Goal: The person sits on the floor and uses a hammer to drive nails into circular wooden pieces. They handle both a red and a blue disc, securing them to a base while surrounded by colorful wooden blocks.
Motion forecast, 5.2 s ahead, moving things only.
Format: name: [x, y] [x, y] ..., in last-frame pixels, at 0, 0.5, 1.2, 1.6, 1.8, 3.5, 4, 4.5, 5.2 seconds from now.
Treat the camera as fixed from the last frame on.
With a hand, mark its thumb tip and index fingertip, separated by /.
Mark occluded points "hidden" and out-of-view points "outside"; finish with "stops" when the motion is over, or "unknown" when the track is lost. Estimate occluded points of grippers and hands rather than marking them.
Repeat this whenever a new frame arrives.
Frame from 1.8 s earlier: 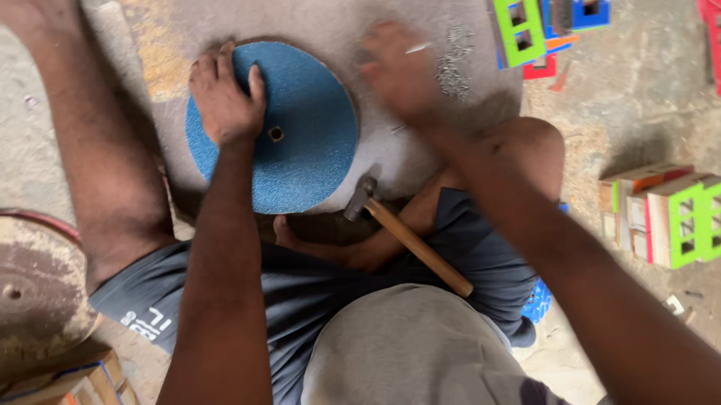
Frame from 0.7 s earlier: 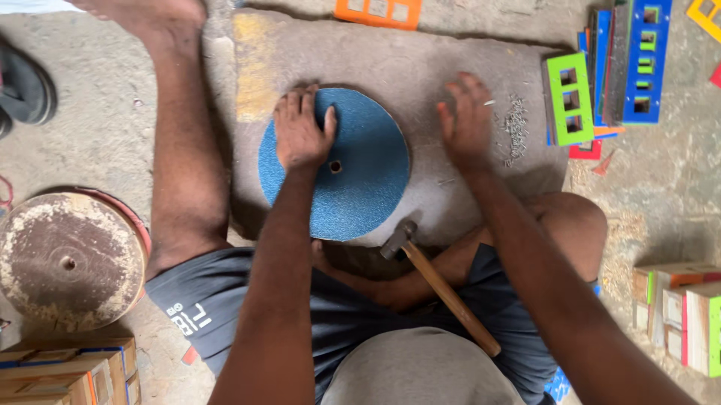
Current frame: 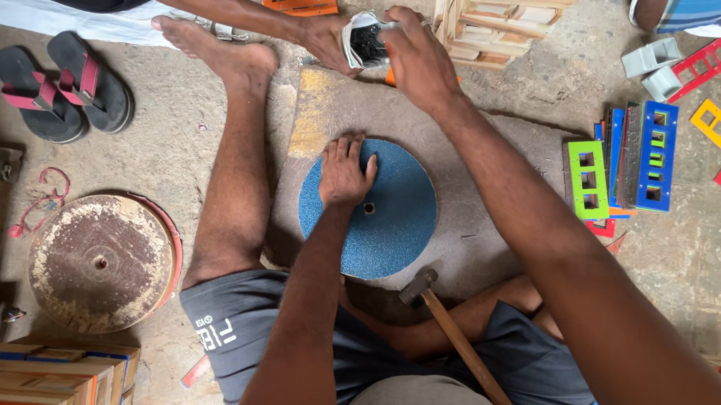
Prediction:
paper packet of nails: [366, 42] [373, 80] [379, 65] [368, 69] [373, 72] hidden [346, 120] hidden hidden
right hand: [392, 39]/[387, 27] [365, 118]/[368, 114] [391, 60]/[377, 51] [382, 77]/[375, 64] [381, 87]/[378, 74] [382, 236]/[386, 221] unknown

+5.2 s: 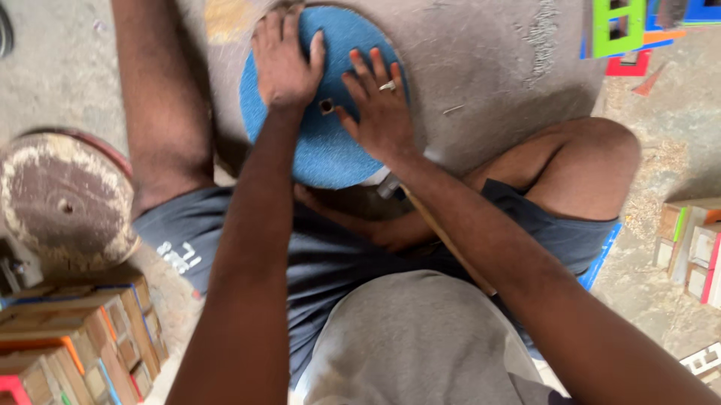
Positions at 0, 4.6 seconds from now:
left hand: [319, 37]/[292, 6] [276, 40]/[257, 31]
right hand: [339, 110]/[347, 73] [368, 73]/[388, 44]

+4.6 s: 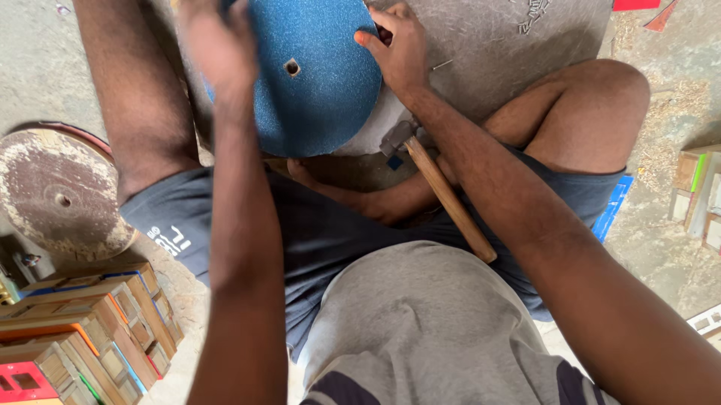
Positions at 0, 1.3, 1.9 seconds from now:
left hand: [241, 2]/outside outside [341, 42]/[340, 27]

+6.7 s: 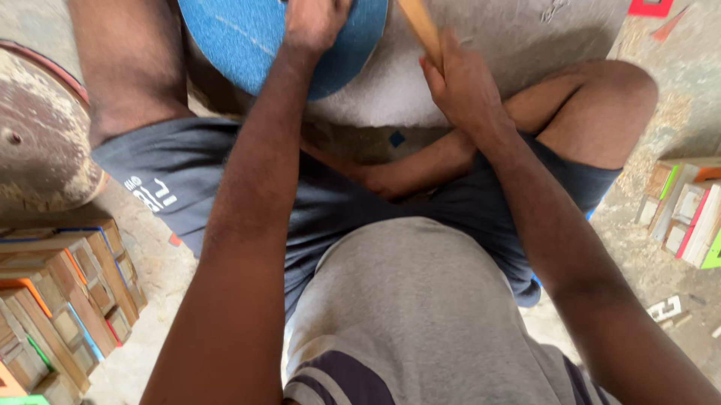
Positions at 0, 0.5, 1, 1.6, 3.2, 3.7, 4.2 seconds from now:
wooden-handled hammer: [421, 25] [428, 35] [436, 116] [433, 115] [418, 38] [438, 107] [434, 96]
right hand: [425, 55]/[439, 45] [425, 78]/[439, 64] [423, 130]/[431, 138] [422, 129]/[429, 136] [413, 81]/[422, 77] [424, 125]/[432, 131] [421, 111]/[427, 116]

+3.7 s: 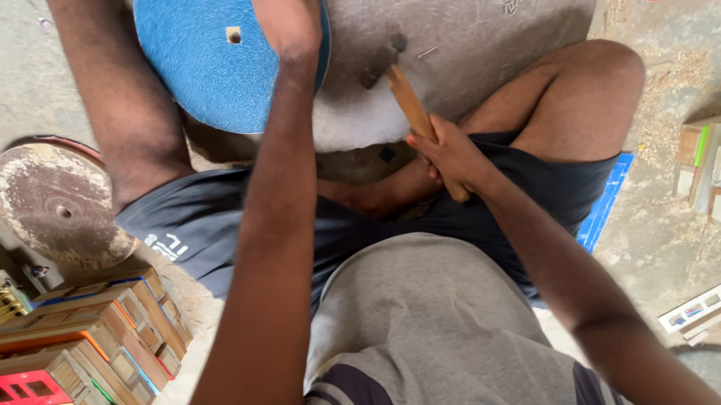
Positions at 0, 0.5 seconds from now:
right hand: [405, 137]/[416, 141] [399, 125]/[409, 127]

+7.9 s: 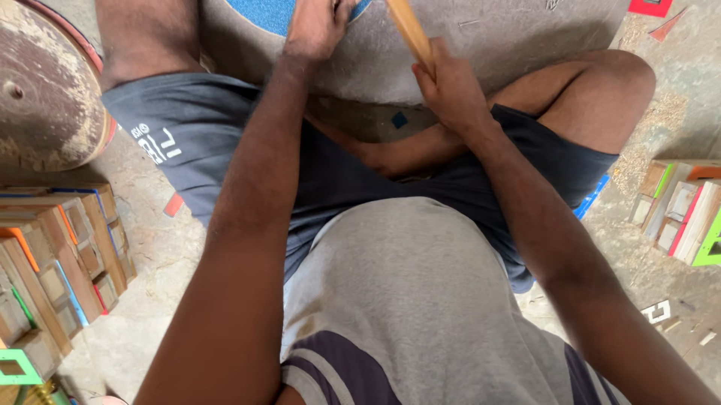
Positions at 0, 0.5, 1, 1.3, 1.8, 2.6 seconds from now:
blue abrasive disc: hidden hidden [320, 9] outside outside outside
wooden-handled hammer: [410, 30] [424, 31] [438, 90] [433, 90] [443, 112] [443, 112]
right hand: [412, 68]/[424, 55] [416, 56]/[430, 50] [425, 111]/[435, 117] [420, 100]/[429, 99] [364, 9]/outside outside

